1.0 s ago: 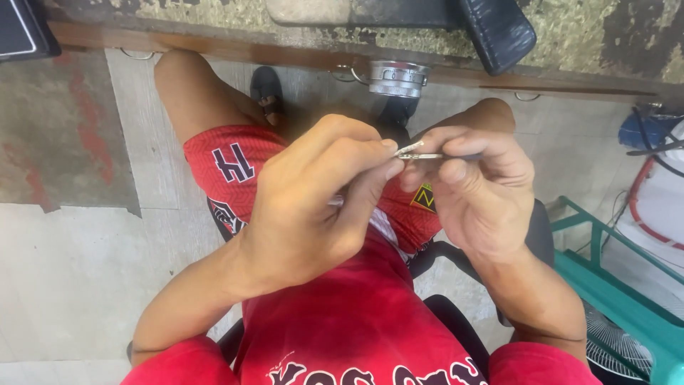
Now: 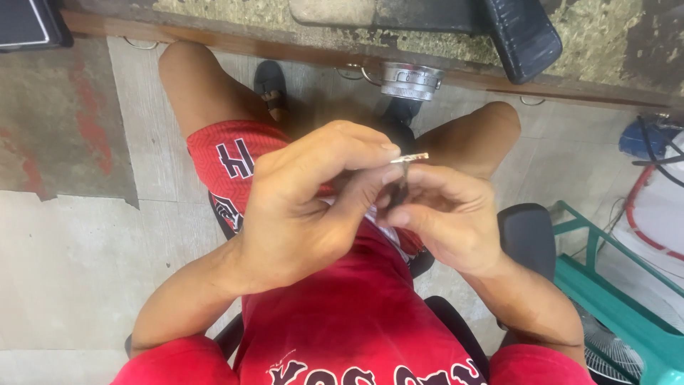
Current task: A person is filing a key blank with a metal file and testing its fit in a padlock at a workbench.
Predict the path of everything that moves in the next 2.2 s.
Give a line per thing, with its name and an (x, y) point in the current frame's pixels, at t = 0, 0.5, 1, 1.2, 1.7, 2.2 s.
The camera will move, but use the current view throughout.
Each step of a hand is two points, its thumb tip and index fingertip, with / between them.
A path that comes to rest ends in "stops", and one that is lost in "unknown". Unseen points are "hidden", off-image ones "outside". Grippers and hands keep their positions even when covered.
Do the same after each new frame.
shiny metal key blank: (409, 158) (426, 159) (438, 157) (442, 156) (444, 161) (445, 166)
key with black head: (401, 187) (427, 177) (435, 172) (438, 170) (441, 172) (444, 169)
left hand: (389, 169)/(392, 164) (392, 178)/(406, 160) (392, 170)/(423, 157) (394, 167)/(425, 155) (397, 173)/(429, 157) (412, 180)/(429, 167)
right hand: (393, 223)/(395, 182) (406, 202)/(403, 185) (411, 193)/(406, 178) (413, 190)/(407, 175) (416, 189)/(409, 179) (420, 188)/(410, 180)

